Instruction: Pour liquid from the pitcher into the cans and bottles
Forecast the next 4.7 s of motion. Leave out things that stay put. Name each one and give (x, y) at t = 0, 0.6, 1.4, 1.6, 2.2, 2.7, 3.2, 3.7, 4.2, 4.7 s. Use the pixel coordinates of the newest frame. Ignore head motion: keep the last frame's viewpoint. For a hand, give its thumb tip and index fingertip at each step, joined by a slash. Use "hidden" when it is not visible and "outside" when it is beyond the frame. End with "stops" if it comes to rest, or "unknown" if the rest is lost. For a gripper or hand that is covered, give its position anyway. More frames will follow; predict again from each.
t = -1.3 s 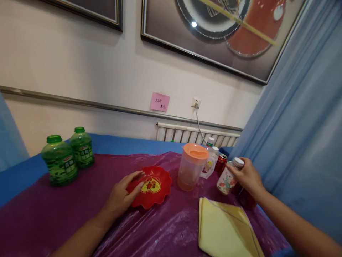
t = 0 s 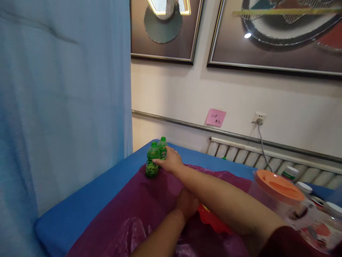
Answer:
green plastic tea bottle: (153, 161) (173, 153) (234, 190) (223, 183) (193, 151) (218, 170) (215, 182) (218, 185) stops
clear pitcher with orange lid: (273, 202) (273, 202) (273, 202) (273, 202) (273, 202) (273, 202) (270, 193) (280, 174) (274, 165) (269, 162)
left hand: (202, 193)/(204, 178) (197, 184)/(195, 175) (240, 209)/(232, 188) (231, 197)/(222, 182) (201, 161)/(191, 156) (223, 179)/(211, 167) (217, 191)/(208, 175) (218, 196)/(213, 180) (219, 198)/(214, 181) (220, 200)/(215, 182)
right hand: (153, 161)/(163, 151) (170, 151)/(177, 144) (236, 196)/(240, 173) (239, 214)/(246, 186) outside outside/(281, 235) (309, 190)/(302, 203) (297, 148)/(309, 163) (275, 137)/(294, 148) (266, 138)/(290, 145)

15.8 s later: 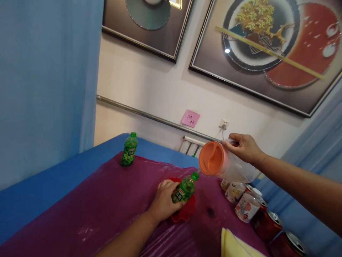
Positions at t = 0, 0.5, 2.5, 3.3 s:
green plastic tea bottle: (185, 189) (185, 189) (188, 186) (208, 190)
clear pitcher with orange lid: (225, 161) (225, 162) hidden (220, 182)
left hand: (183, 204)/(182, 189) (183, 204)/(182, 189) (184, 198)/(181, 183) (190, 200)/(190, 180)

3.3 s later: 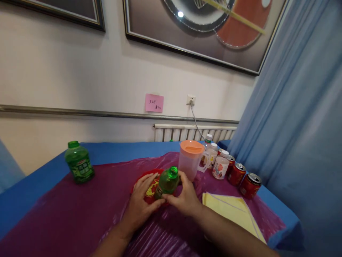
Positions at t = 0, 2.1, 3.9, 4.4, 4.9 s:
green plastic tea bottle: (168, 183) hidden (227, 183) stops
green plastic tea bottle: (79, 163) (84, 174) (154, 181) (158, 180) (159, 179)
clear pitcher with orange lid: (190, 160) (190, 160) (191, 155) (183, 149) (177, 147)
left hand: (160, 195)/(156, 176) (141, 192)/(143, 184) (154, 192)/(148, 178) (155, 196)/(150, 179) (155, 196)/(150, 179)
right hand: (165, 195)/(172, 173) (74, 161)/(71, 156) (200, 133)/(206, 143) (180, 128)/(193, 131) (172, 128)/(185, 130)

